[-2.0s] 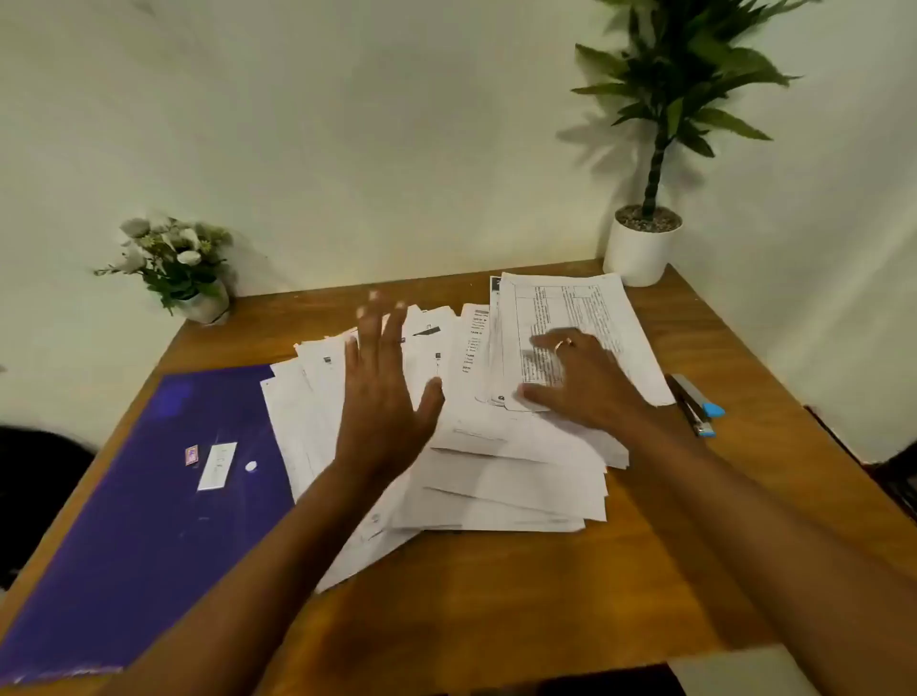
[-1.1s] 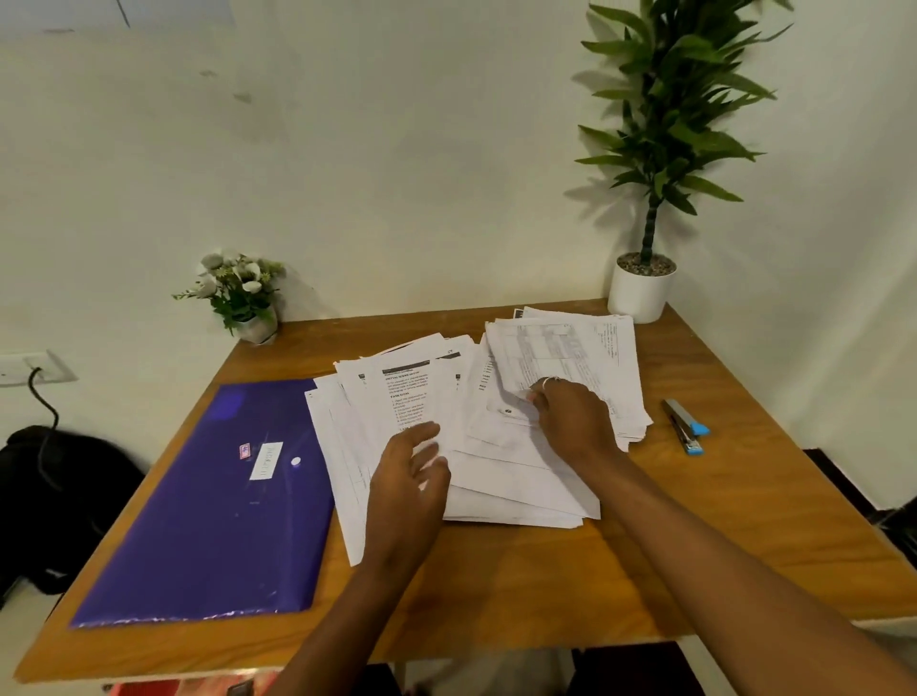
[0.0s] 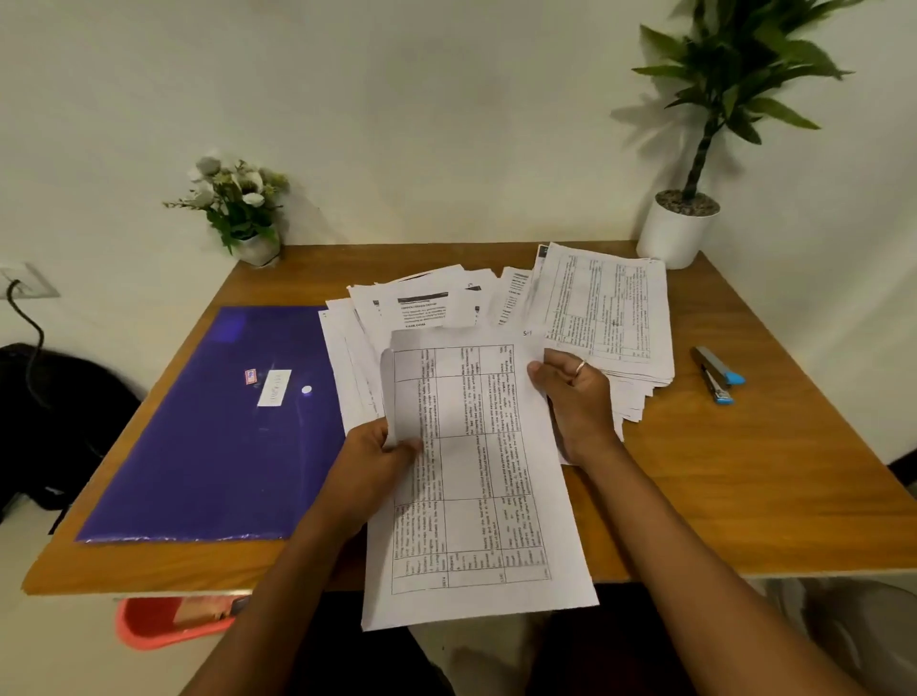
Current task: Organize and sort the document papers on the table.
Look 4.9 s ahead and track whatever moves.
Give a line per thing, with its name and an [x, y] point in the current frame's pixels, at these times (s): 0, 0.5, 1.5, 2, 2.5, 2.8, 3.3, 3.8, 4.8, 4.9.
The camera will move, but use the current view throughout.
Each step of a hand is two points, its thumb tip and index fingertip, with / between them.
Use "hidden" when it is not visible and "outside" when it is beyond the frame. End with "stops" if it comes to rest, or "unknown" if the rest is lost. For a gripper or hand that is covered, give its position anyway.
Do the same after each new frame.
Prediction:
white sheet with printed table: [470, 471] [473, 454] [460, 438] [454, 430] [429, 440] [433, 442] [434, 443] [435, 444] [424, 450] [424, 452]
white sheet with printed table: [602, 309] [602, 309] [610, 304] [585, 316] [578, 368] [575, 369] [571, 365] [570, 364] [565, 372] [563, 371]
left hand: [419, 435]/[428, 439] [414, 408]/[421, 404] [402, 395]/[383, 375] [396, 397]/[376, 375] [377, 412]/[343, 350] [375, 425]/[364, 366] [378, 423]/[368, 370] [382, 424]/[366, 369] [400, 434]/[418, 405] [402, 433]/[419, 405]
right hand: [532, 368]/[535, 353] [546, 362]/[542, 354] [558, 333]/[561, 343] [565, 352]/[557, 362] [533, 395]/[545, 409] [501, 337]/[528, 332] [475, 340]/[501, 346] [482, 342]/[503, 348] [604, 335]/[622, 317] [610, 334]/[623, 312]

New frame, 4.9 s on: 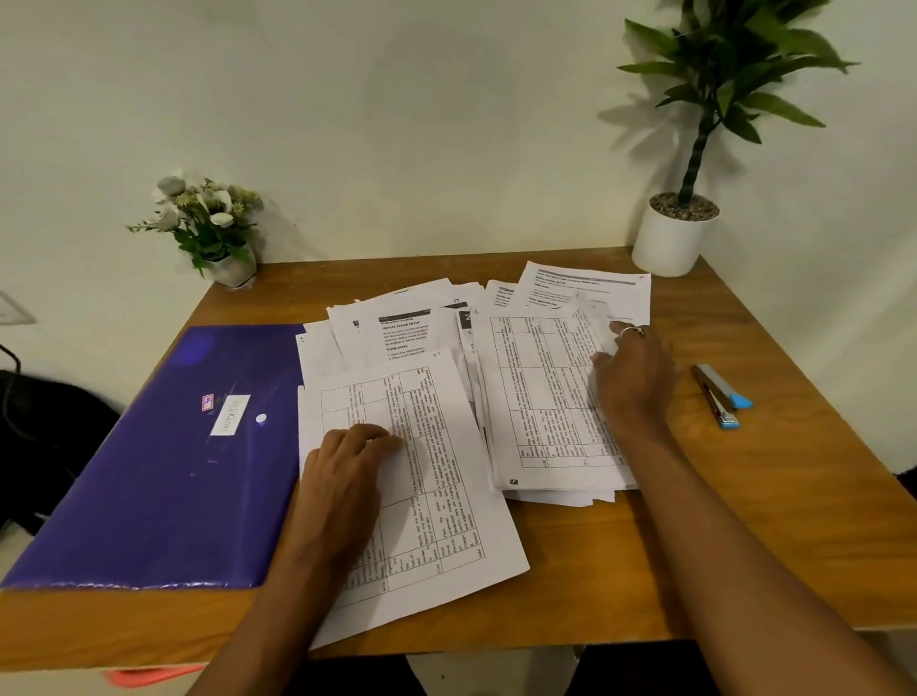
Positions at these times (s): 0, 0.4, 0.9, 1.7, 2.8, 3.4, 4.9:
white sheet with printed table: [401, 491] [402, 485] [401, 487] [403, 480] [429, 459] [444, 473] [438, 491]
white sheet with printed table: [553, 393] [562, 382] [573, 338] [579, 412] [544, 417] hidden hidden
white sheet with printed table: hidden hidden hidden hidden hidden [588, 394] [561, 380]
left hand: [377, 471]/[395, 439] [376, 467]/[392, 440] [372, 458]/[378, 439] [371, 431]/[279, 383] [339, 381]/[346, 393] [378, 406]/[360, 387] [377, 435]/[371, 422]
right hand: [601, 353]/[614, 328] [612, 335]/[614, 341] [663, 284]/[657, 280] [626, 360]/[623, 349] [557, 379]/[548, 369] [497, 417]/[497, 396] [610, 350]/[618, 354]

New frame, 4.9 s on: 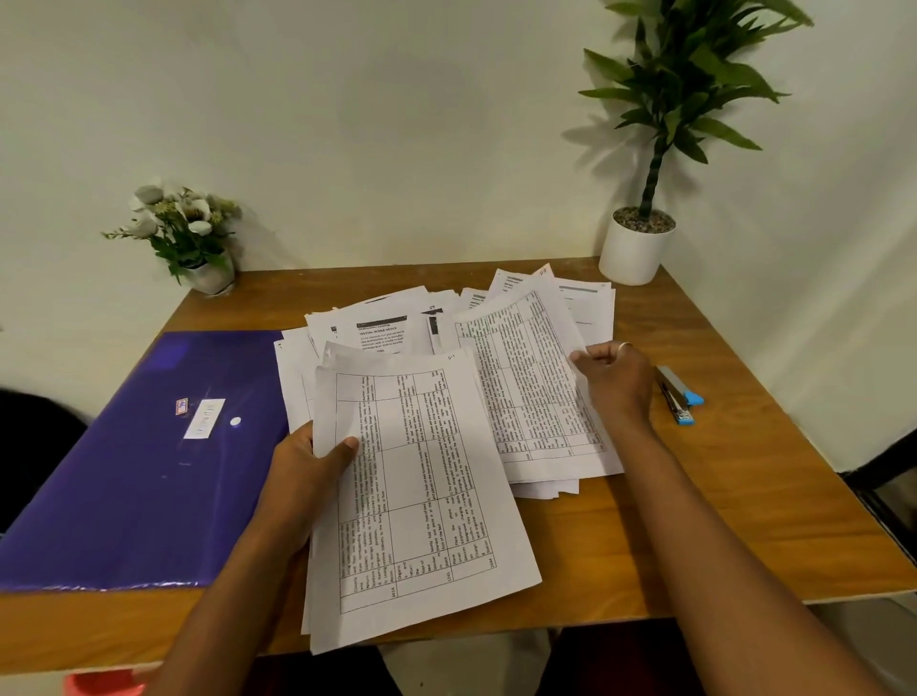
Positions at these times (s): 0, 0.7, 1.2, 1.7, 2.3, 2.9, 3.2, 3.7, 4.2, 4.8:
white sheet with printed table: [413, 488] [412, 488] [406, 487] [383, 464] [418, 445] [416, 471] stops
white sheet with printed table: [530, 380] [528, 392] [553, 335] [550, 340] [502, 382] hidden hidden hidden hidden hidden
white sheet with printed table: hidden hidden hidden hidden [557, 390] [557, 390] [538, 394] [534, 395] [535, 391] [529, 389]
left hand: [353, 435]/[347, 423] [352, 437]/[346, 427] [349, 436]/[344, 425] [322, 421]/[329, 412] [341, 402]/[337, 389] [360, 441]/[355, 426] [362, 445]/[354, 436] stops
right hand: [575, 352]/[583, 356] [568, 356]/[582, 366] [624, 326]/[634, 311] [623, 325]/[633, 313] [507, 373]/[496, 365] [505, 375]/[506, 365] [562, 380]/[587, 366] [577, 379]/[591, 373] [564, 378]/[592, 354] [579, 371]/[587, 351]

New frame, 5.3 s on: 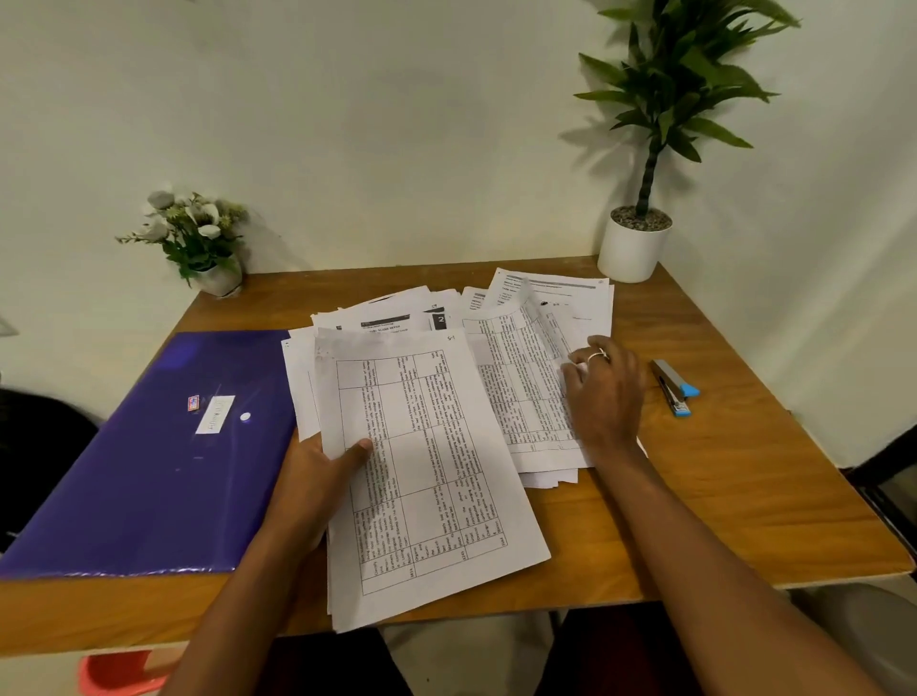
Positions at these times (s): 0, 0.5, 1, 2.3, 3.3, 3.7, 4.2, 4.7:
white sheet with printed table: [421, 468] [415, 464] [411, 453] [424, 483] stops
white sheet with printed table: [524, 382] [551, 333] [573, 319] [513, 423] hidden hidden hidden hidden
white sheet with printed table: hidden hidden hidden [562, 373] [537, 386] [534, 377] [568, 321] [568, 325]
left hand: [365, 438]/[354, 424] [362, 439]/[350, 422] [356, 431]/[359, 415] [349, 426]/[353, 425] [351, 441]/[343, 429] stops
right hand: [572, 366]/[578, 360] [621, 332]/[621, 324] [644, 326]/[643, 315] [519, 406]/[495, 387] [576, 387]/[601, 362] [582, 379]/[583, 392] [623, 349]/[615, 347] [623, 350]/[615, 347]

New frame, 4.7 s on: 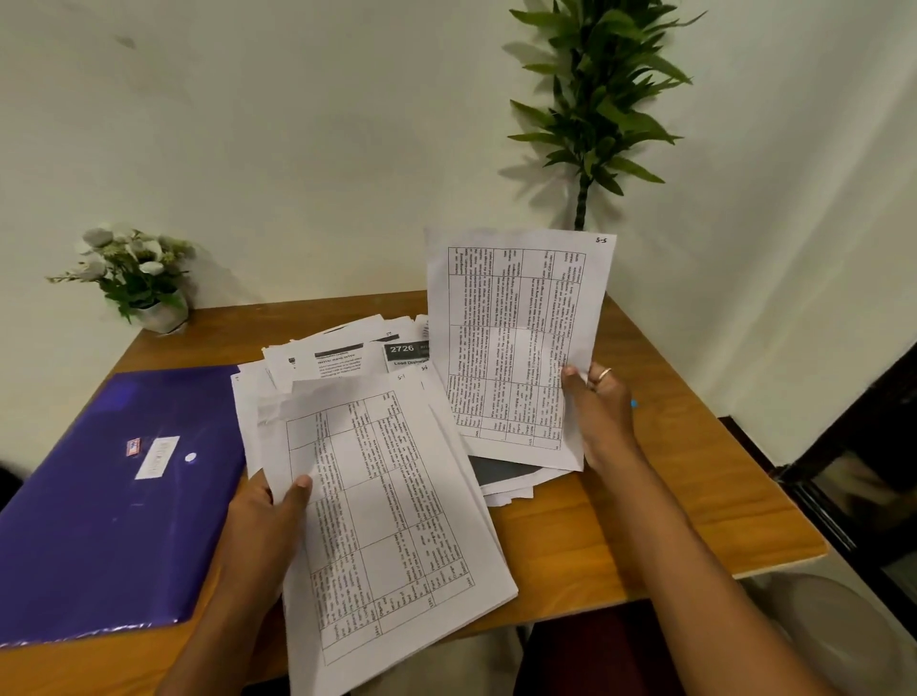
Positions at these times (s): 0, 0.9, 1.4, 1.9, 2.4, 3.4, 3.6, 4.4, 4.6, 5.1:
white sheet with printed table: [378, 517] [387, 465] [383, 476] [345, 502] [210, 491] [135, 545] stops
white sheet with printed table: [513, 347] [492, 412] hidden hidden hidden hidden hidden hidden hidden hidden
dark-banded sheet 2726 Load Dishwasher: [504, 472] [504, 472] [504, 472] [504, 472] [504, 472] [504, 472] [466, 409] [480, 398] [468, 388] [457, 401]
left hand: [305, 476]/[298, 470] [310, 428]/[313, 426] [306, 438]/[273, 424] [291, 497]/[307, 474] [166, 495]/[161, 494] [199, 488]/[181, 448] [349, 448]/[346, 432] [411, 439]/[406, 433] [400, 428]/[398, 432] [389, 445]/[375, 431]
right hand: [564, 368]/[557, 365] [491, 419]/[478, 415] [464, 416]/[439, 421] [401, 502]/[386, 470] [306, 510]/[315, 458] [375, 437]/[369, 437] [481, 410]/[489, 393] [516, 423]/[528, 394] [514, 420]/[527, 389] [525, 407]/[530, 386]

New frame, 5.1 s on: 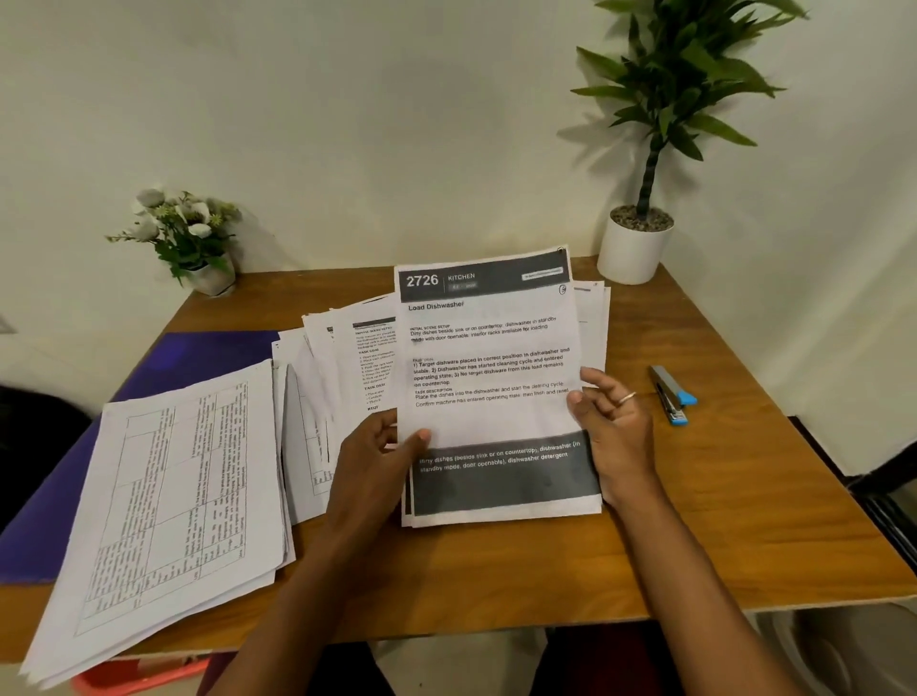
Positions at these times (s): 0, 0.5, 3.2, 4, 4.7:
dark-banded sheet 2726 Load Dishwasher: [496, 385] [475, 404] [554, 391] [499, 397] [548, 366]
dark-banded sheet 2721 Desk Organization: hidden hidden [435, 410] [389, 412] [400, 412]
dark-banded sheet 2886: hidden hidden [331, 353] [317, 354] [291, 361]
left hand: [421, 425]/[408, 409] [389, 408]/[402, 401] [358, 405]/[352, 397] [354, 409]/[348, 400] [330, 410]/[327, 400]
right hand: [569, 396]/[577, 374] [557, 404]/[563, 390] [561, 379]/[557, 375] [552, 398]/[549, 383] [593, 385]/[596, 372]

